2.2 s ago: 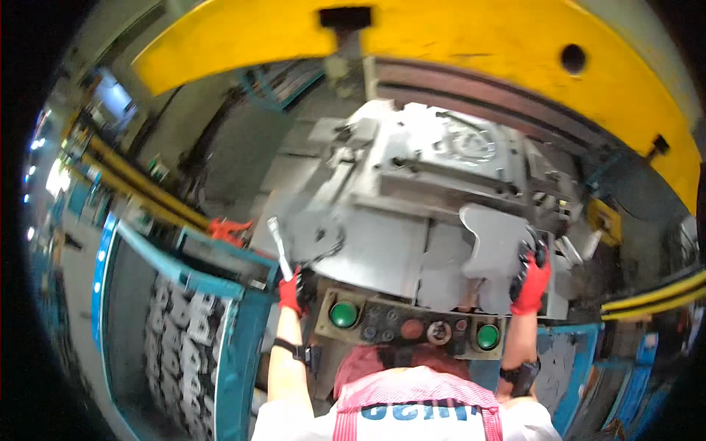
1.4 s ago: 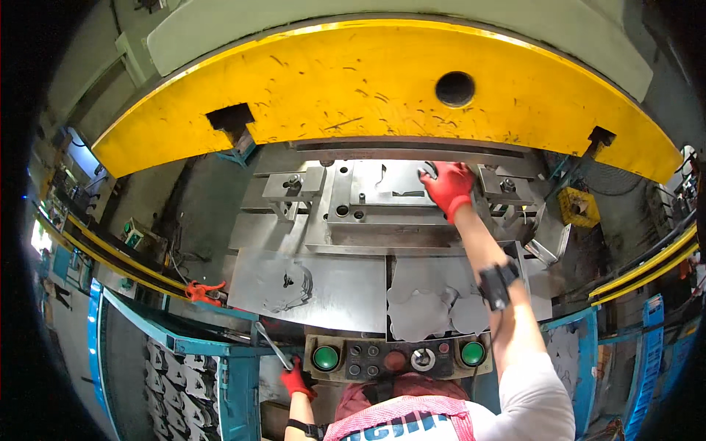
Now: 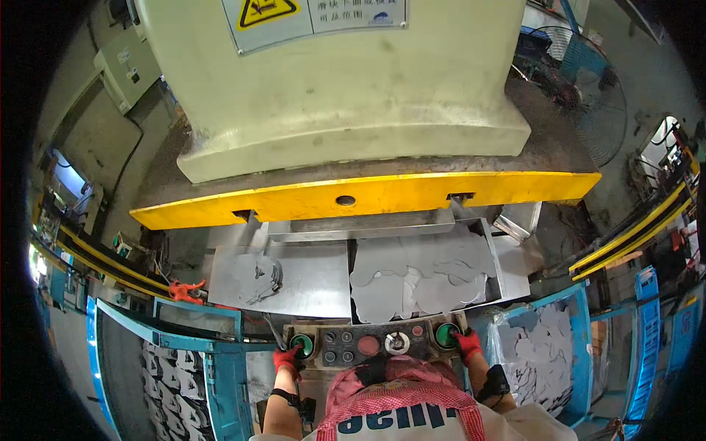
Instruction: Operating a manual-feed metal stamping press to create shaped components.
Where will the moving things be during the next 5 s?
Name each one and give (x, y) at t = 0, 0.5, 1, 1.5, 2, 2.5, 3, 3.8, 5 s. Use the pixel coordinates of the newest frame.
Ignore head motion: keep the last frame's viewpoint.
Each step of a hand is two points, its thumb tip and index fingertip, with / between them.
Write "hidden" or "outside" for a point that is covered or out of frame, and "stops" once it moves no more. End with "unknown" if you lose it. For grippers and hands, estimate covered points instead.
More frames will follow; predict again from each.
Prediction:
metal pick-up tongs: (275, 333) (275, 333) (264, 344) (289, 277) (344, 181) (256, 277) (253, 300) (267, 339) (276, 331)
flat shaped steel plate: hidden (358, 161) (358, 161) (358, 161) (362, 161) (256, 248) (255, 273) stops
flat shaped steel plate: hidden (440, 286) (431, 281) (417, 270) (414, 279) (437, 266) (414, 240) (360, 161) (360, 161)
left hand: (301, 346)/(288, 344) (297, 343)/(289, 345) (290, 358)/(282, 359) (313, 313)/(300, 298) (351, 196)/(347, 213) (273, 306)/(275, 307) (261, 318)/(265, 327) (290, 351)/(287, 354) (304, 346)/(288, 345)
right hand: (451, 333)/(461, 327) (489, 314)/(492, 311) (390, 280)/(395, 255) (396, 292)/(403, 243) (424, 277)/(435, 256) (466, 271)/(470, 252) (451, 238)/(459, 221) (396, 166)/(409, 149) (449, 332)/(465, 322)

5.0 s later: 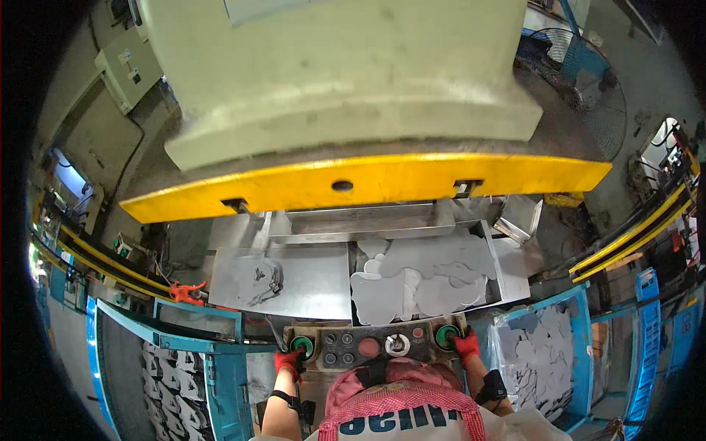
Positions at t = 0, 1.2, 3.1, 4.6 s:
metal pick-up tongs: (276, 334) (259, 350) (246, 302) (280, 334)
flat shaped steel plate: (439, 294) (419, 275) (422, 217) (360, 161)
left hand: (304, 350)/(288, 348) (289, 362)/(276, 361) (260, 321)/(265, 330) (307, 348)/(291, 346)
right hand: (449, 336)/(465, 325) (402, 296)/(416, 267) (458, 213)/(460, 200) (452, 335)/(463, 327)

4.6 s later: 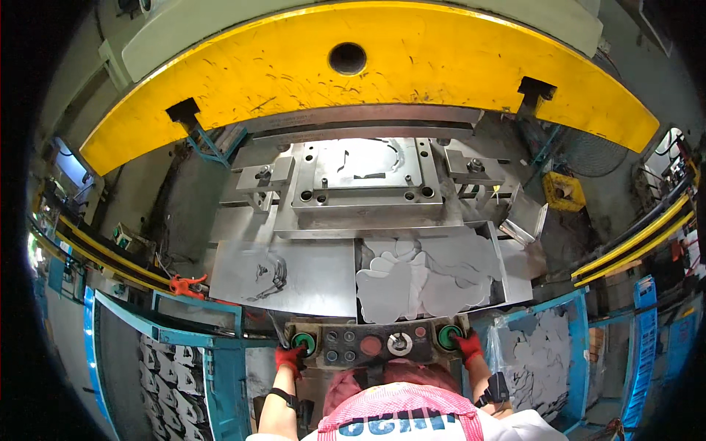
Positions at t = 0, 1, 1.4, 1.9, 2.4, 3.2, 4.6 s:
metal pick-up tongs: (279, 331) (275, 329) (262, 338) hidden hidden (329, 276) (249, 296)
flat shaped steel plate: (370, 159) (370, 159) (370, 159) (370, 159) (370, 159) (370, 159) (246, 271)
flat shaped steel plate: (394, 293) (394, 293) (394, 293) (382, 290) (396, 284) (373, 308) (442, 281)
left hand: (307, 345)/(290, 343) (300, 344)/(290, 345) (291, 353)/(281, 356) (364, 301)/(360, 295) (375, 301)/(375, 294) (366, 332)/(363, 317) (261, 319)/(266, 330)
right hand: (452, 335)/(463, 327) (459, 332)/(466, 324) (438, 320)/(445, 316) (389, 305)/(399, 310) (419, 286)/(426, 282) (403, 308)/(404, 284) (471, 293)/(478, 271)

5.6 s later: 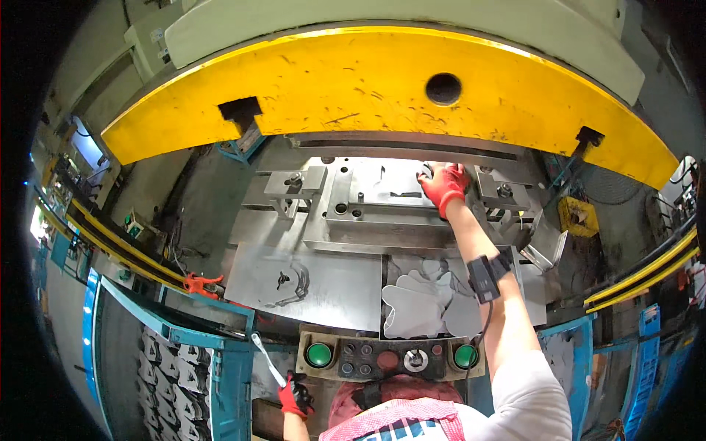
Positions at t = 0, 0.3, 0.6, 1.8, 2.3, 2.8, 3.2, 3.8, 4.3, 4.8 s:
metal pick-up tongs: (269, 362) (289, 343) (299, 336) (286, 339) (288, 338) (275, 356) (334, 279) (382, 195) (274, 312) (255, 308)
flat shaped steel plate: (405, 180) (405, 177) (405, 177) (405, 177) (405, 177) (405, 177) (405, 177) (396, 177) (274, 281) (276, 281)
flat shaped steel plate: hidden hidden hidden (463, 311) (463, 311) (469, 305) (471, 302) (485, 286) (493, 290) (494, 289)
left hand: (288, 373)/(300, 377) (306, 355)/(296, 353) (317, 351)/(305, 347) (309, 356)/(296, 354) (312, 355)/(301, 351) (304, 373)/(290, 370) (351, 315)/(350, 311) (392, 215)/(391, 233) (292, 339)/(291, 342) (268, 327)/(274, 336)
right hand: (421, 176)/(435, 163) (517, 295)/(531, 281) (495, 352)/(495, 348) (461, 354)/(475, 345) (516, 336)/(527, 332) (447, 302)/(469, 272) (454, 316)/(463, 281) (486, 323)/(479, 304) (502, 326)/(505, 306) (514, 312)/(516, 303)

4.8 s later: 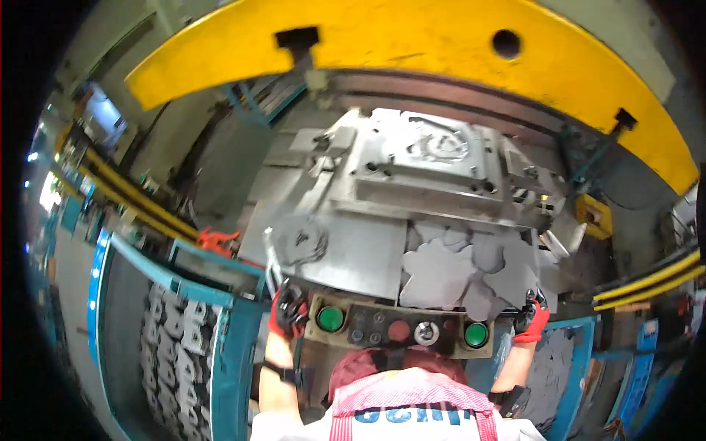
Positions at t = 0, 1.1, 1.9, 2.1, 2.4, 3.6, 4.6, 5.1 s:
metal pick-up tongs: (272, 265) (295, 308) (305, 300) (301, 300) (302, 299) (377, 238) (300, 254) (278, 263)
flat shaped steel plate: (513, 272) (436, 146) (436, 146) (436, 146) (436, 146) (436, 146) (308, 222) (295, 239)
flat shaped steel plate: hidden hidden (477, 296) (477, 296) (477, 296) (494, 314) (527, 305) (469, 178)
left hand: (284, 286)/(289, 296) (311, 322)/(304, 321) (331, 321)/(310, 316) (328, 322)/(309, 315) (330, 323)/(314, 315) (388, 277)/(388, 278) (311, 284)/(313, 293) (288, 286)/(296, 299)
right hand: (530, 298)/(532, 290) (516, 213)/(532, 188) (471, 336)/(485, 330) (472, 335)/(487, 328) (472, 335)/(484, 330) (500, 336)/(500, 327) (544, 320)/(552, 311) (500, 184)/(503, 171)

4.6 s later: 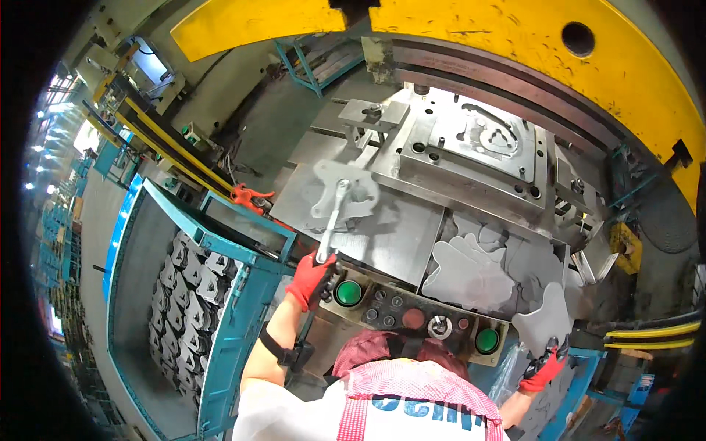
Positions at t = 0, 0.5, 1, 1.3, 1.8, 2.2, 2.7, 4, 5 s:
metal pick-up tongs: (331, 222) (307, 228) (294, 281) (319, 270) (330, 270) (326, 268) (326, 267) (475, 151) (309, 232)
flat shaped steel plate: (344, 191) (329, 206) (329, 206) (329, 206) (329, 206) (329, 206) (329, 206) (329, 206) hidden
flat shaped steel plate: (544, 321) (514, 177) (484, 139) (485, 138) (485, 138) hidden hidden (488, 136) (328, 207)
left hand: (336, 254)/(336, 263) (313, 252)/(319, 266) (310, 298)/(319, 312) (332, 289)/(324, 286) (348, 292)/(332, 282) (346, 293)/(330, 284) (346, 291)/(334, 282) (476, 169)/(472, 189) (312, 257)/(314, 272)
right hand: (556, 341)/(565, 334) (544, 189)/(550, 177) (503, 131)/(522, 113) (557, 270)/(580, 256) (486, 339)/(498, 336) (485, 337)/(495, 334) (488, 337)/(499, 336) (551, 310)/(551, 308) (548, 309)/(551, 299)

